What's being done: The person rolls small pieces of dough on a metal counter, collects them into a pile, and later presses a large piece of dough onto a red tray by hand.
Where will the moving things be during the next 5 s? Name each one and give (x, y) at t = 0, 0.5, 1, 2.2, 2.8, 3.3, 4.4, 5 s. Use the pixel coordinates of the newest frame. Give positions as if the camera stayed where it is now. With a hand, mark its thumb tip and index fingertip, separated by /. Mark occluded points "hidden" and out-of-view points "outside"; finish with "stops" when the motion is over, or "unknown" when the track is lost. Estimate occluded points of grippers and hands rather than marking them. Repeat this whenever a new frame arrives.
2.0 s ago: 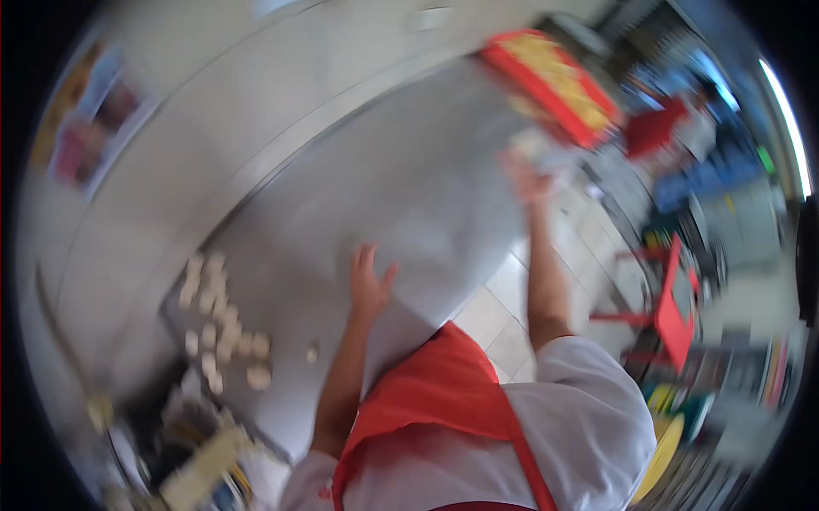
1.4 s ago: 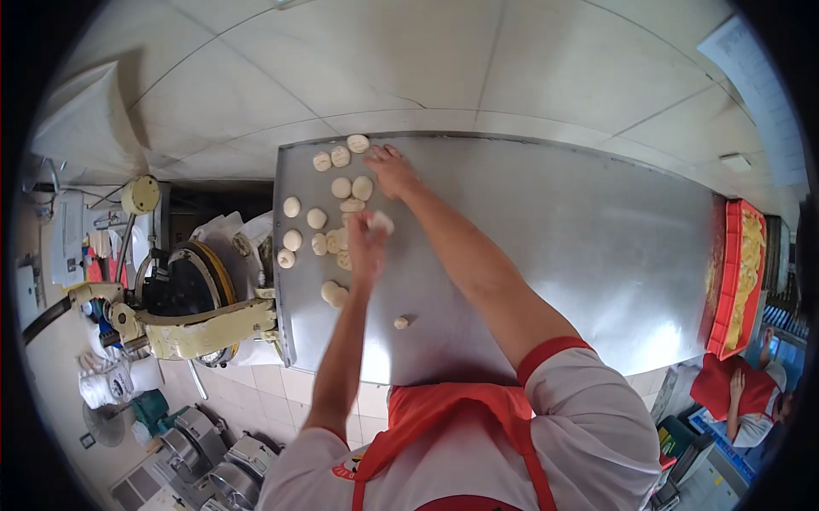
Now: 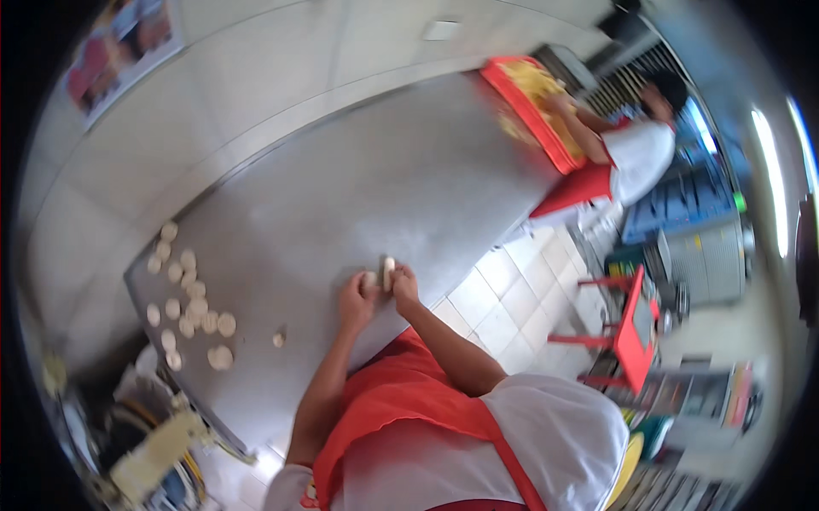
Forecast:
dough piece: (188, 259) (188, 259) (179, 267) (342, 220) hidden hidden hidden hidden
dough piece: (188, 277) (198, 306) (209, 335) (317, 260) hidden hidden hidden hidden
left hand: (382, 288)/(371, 272) (189, 291)/(172, 288) (205, 325)/(203, 325) (332, 262)/(311, 239) (242, 234)/(217, 226) (151, 276)/(151, 270) (356, 292)/(346, 286) (348, 296)/(341, 288)
right hand: (394, 267)/(390, 265) (450, 112)/(436, 110) (192, 275)/(183, 269) (329, 229)/(342, 211) (523, 134)/(503, 125) (171, 236)/(178, 230) (377, 279)/(378, 274) (377, 281)/(377, 275)

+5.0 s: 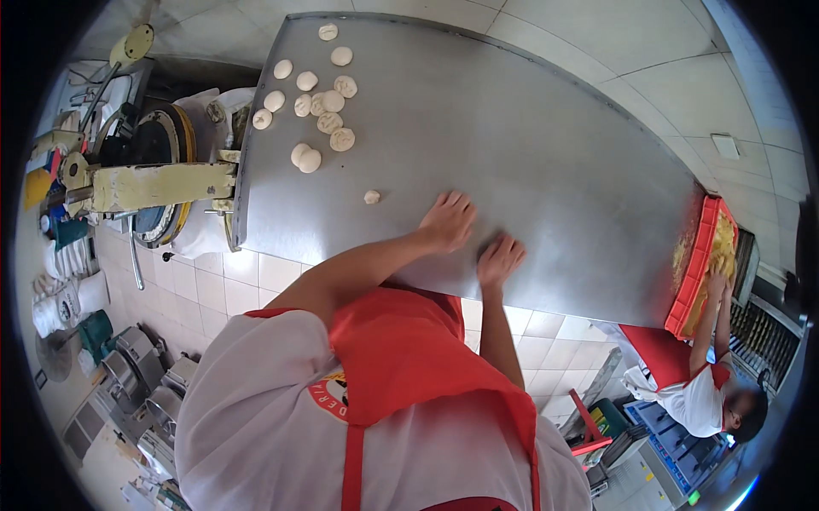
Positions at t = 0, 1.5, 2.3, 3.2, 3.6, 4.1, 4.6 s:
small dough scrap: (371, 197) (368, 253) (389, 230) (286, 152) (301, 160) (277, 198) (327, 235)
left hand: (467, 226)/(468, 214) (386, 219)/(388, 236) (391, 221)/(394, 229) (289, 154)/(299, 157) (302, 166)/(307, 174) (282, 196)/(286, 198) (332, 229)/(331, 232)
right hand: (497, 241)/(502, 237) (392, 221)/(400, 225) (391, 230)/(393, 221) (309, 67)/(311, 59) (319, 143)/(321, 145) (294, 125)/(297, 116) (357, 191)/(360, 189)

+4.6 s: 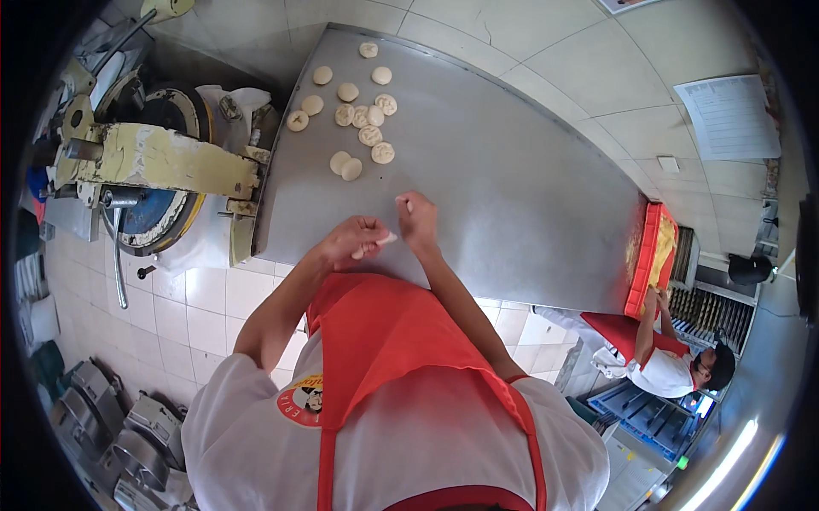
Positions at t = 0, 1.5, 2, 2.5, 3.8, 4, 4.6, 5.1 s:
dough piece: (383, 153) (383, 153) (383, 153) (383, 153) (383, 153) (373, 157) (508, 209) (506, 218)
dough piece: (351, 169) (351, 169) (351, 169) (351, 169) (351, 169) (342, 178) (414, 190) (454, 189)
left hand: (386, 233)/(383, 237) (430, 188)/(427, 180) (441, 235)/(436, 209) (459, 239)/(455, 203) (356, 178)/(339, 148) (344, 186)/(341, 169) (423, 194)/(418, 184) (494, 199)/(496, 162)
right hand: (399, 201)/(401, 199) (518, 237)/(523, 236) (488, 247)/(501, 247) (485, 231)/(511, 224) (563, 173)/(560, 166) (366, 169)/(363, 157) (499, 206)/(499, 203) (499, 188)/(528, 185)

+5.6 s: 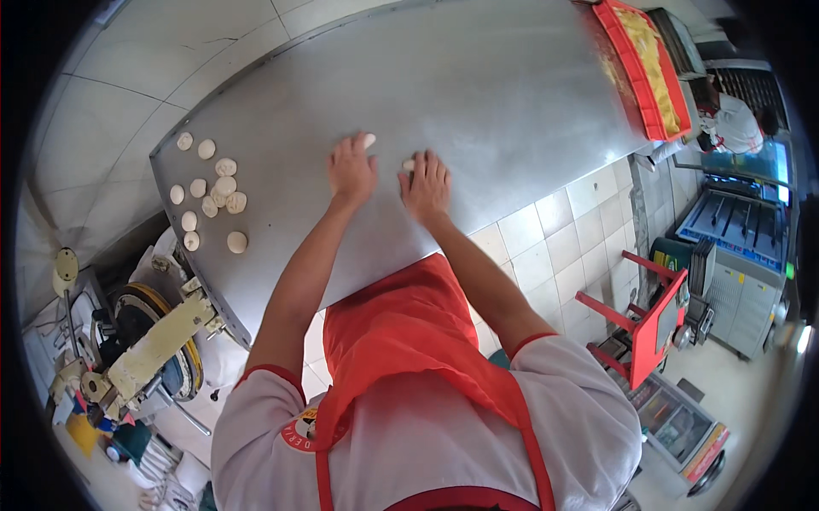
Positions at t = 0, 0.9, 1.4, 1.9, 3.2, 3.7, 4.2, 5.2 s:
dough piece: (225, 167) (225, 167) (290, 138) (429, 204) hidden hidden hidden hidden
dough piece: (227, 185) (227, 185) (227, 185) (227, 185) (227, 185) (228, 186) (393, 190) (390, 228)
dough piece: (235, 202) (241, 199) (276, 225) hidden hidden hidden hidden hidden
dough piece: (237, 241) (237, 241) (237, 241) (237, 241) hidden (264, 266) (294, 258) (361, 242)
left hand: (377, 159)/(360, 134) (253, 199)/(229, 188) (273, 224)/(277, 215) (354, 241)/(341, 209) (263, 216)/(235, 216) (274, 266)/(272, 259) (321, 272)/(299, 246) (367, 258)/(354, 233)
right hand: (404, 177)/(423, 154) (353, 83)/(346, 71) (296, 135)/(290, 129) (411, 217)/(439, 192) (671, 69)/(652, 53) (236, 196)/(230, 177) (408, 200)/(398, 177) (400, 202)/(392, 199)

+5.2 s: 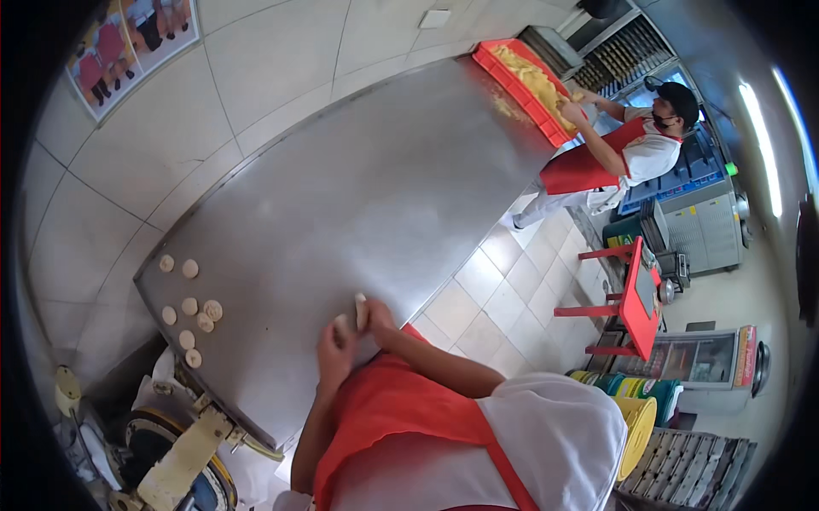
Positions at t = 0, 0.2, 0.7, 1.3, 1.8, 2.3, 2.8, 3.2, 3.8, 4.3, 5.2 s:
dough piece: (189, 268) (189, 268) (189, 268) (189, 268) (189, 268) (189, 268) (189, 268) (189, 268) (253, 290) hidden hidden
dough piece: (189, 307) (189, 307) (189, 307) (189, 307) (189, 307) (189, 307) (189, 307) (187, 295) (272, 362) hidden hidden
dough piece: (205, 322) (205, 322) (203, 338) (208, 325) (240, 297) (274, 270) (377, 293) hidden hidden hidden hidden
dough piece: (212, 310) (212, 310) (212, 310) (267, 301) (378, 285) (356, 208) (390, 291) hidden hidden hidden hidden
dough piece: (361, 310) (400, 215) hidden hidden hidden hidden hidden hidden hidden hidden hidden
dough piece: (342, 327) (385, 217) hidden hidden hidden hidden hidden hidden hidden hidden hidden
left hand: (351, 341)/(333, 323) (329, 298)/(305, 278) (214, 339)/(198, 327) (211, 328)/(210, 317) (330, 331)/(306, 307) (307, 223)/(272, 213) (387, 306)/(357, 278) (202, 310)/(176, 306) (287, 360)/(282, 353) (286, 305)/(252, 288) (318, 271)/(309, 258)
right hand: (361, 286)/(354, 287) (415, 212)/(420, 206) (291, 228)/(285, 221) (271, 292)/(270, 289) (374, 295)/(381, 269) (331, 187)/(350, 166) (407, 264)/(386, 270) (428, 110)/(418, 105) (268, 288)/(259, 287) (314, 265)/(322, 228) (525, 130)/(493, 126)

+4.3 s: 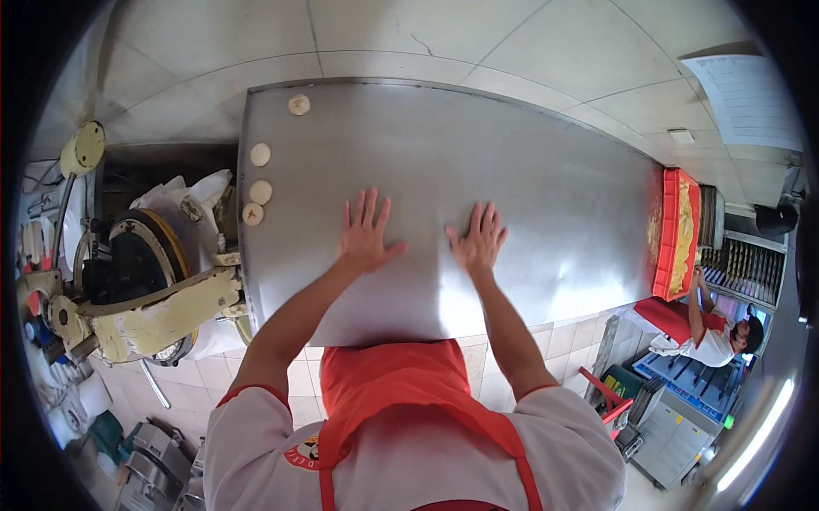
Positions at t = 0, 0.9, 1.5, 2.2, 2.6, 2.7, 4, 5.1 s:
dough piece: (298, 105) (298, 105) (312, 93) (506, 290) (499, 289) (500, 293) hidden hidden
dough piece: (260, 155) (260, 155) (311, 158) hidden hidden hidden hidden hidden
left hand: (403, 240)/(386, 198) (465, 247)/(462, 225) (310, 170)/(306, 159) (384, 267)/(374, 274) (370, 278)/(364, 284) (364, 287)/(358, 293) (456, 199)/(444, 160) (358, 191)/(332, 164)
right hand: (452, 228)/(485, 206) (667, 289)/(651, 261) (315, 113)/(304, 100) (503, 279)/(504, 269) (499, 281)/(501, 272) (498, 284)/(500, 274) (527, 160)/(561, 158) (672, 303)/(667, 268)

